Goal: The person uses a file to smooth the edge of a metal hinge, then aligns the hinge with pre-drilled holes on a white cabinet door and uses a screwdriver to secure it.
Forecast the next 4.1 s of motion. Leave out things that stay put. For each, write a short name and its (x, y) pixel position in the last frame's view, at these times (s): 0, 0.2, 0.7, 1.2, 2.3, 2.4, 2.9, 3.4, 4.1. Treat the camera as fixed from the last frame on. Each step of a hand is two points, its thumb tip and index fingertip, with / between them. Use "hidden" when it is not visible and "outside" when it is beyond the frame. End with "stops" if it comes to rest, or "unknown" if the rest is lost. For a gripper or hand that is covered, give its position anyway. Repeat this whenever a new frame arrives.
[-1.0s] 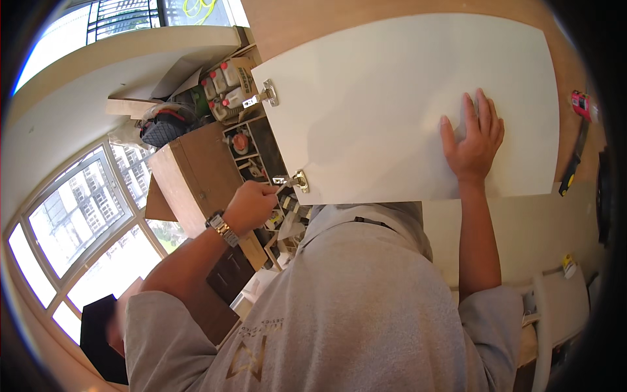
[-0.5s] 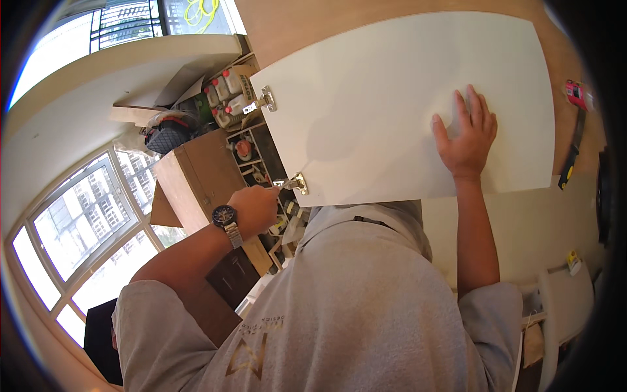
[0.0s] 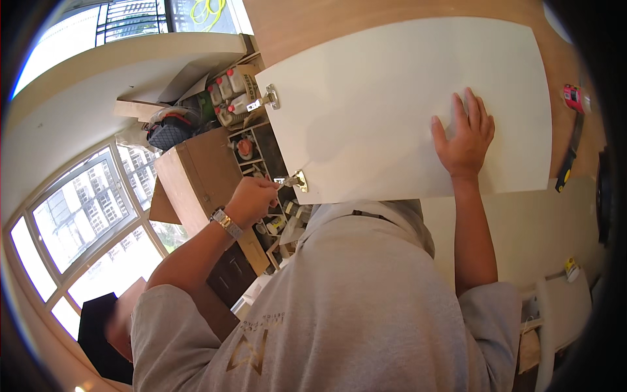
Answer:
screwdriver with black and yellow handle: (277, 188) (277, 190) (275, 187) (277, 220) (285, 207) (335, 230) (494, 256) (574, 211) hidden
left hand: (274, 195)/(280, 191) (273, 195)/(277, 194) (273, 189)/(276, 183) (287, 224)/(286, 226) (294, 211)/(304, 181) (336, 231)/(349, 196) (414, 215)/(417, 200) (515, 163)/(512, 151) (555, 180)/(549, 165)
right hand: (439, 121)/(454, 99) (439, 120)/(454, 98) (439, 113)/(456, 91) (403, 122)/(427, 99) (378, 208)/(390, 193) (388, 216)/(404, 196) (484, 236)/(482, 233) (558, 203)/(558, 197) (578, 127)/(590, 118)

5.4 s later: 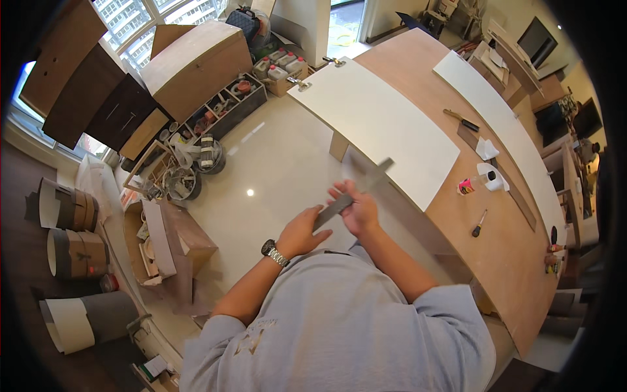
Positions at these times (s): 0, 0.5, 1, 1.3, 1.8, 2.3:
flat metal file with black and yellow handle: (351, 195) (262, 193) (228, 144) (245, 125) (265, 104) (305, 114)
left hand: (329, 233)/(323, 208) (263, 222)/(259, 224) (236, 171)/(232, 176) (239, 151)/(234, 154) (246, 122)/(240, 122) (284, 131)/(277, 129)
right hand: (353, 182)/(346, 182) (318, 144)/(331, 128) (273, 147)/(269, 126) (302, 141)/(308, 120) (343, 166)/(357, 151) (329, 150)/(339, 137)

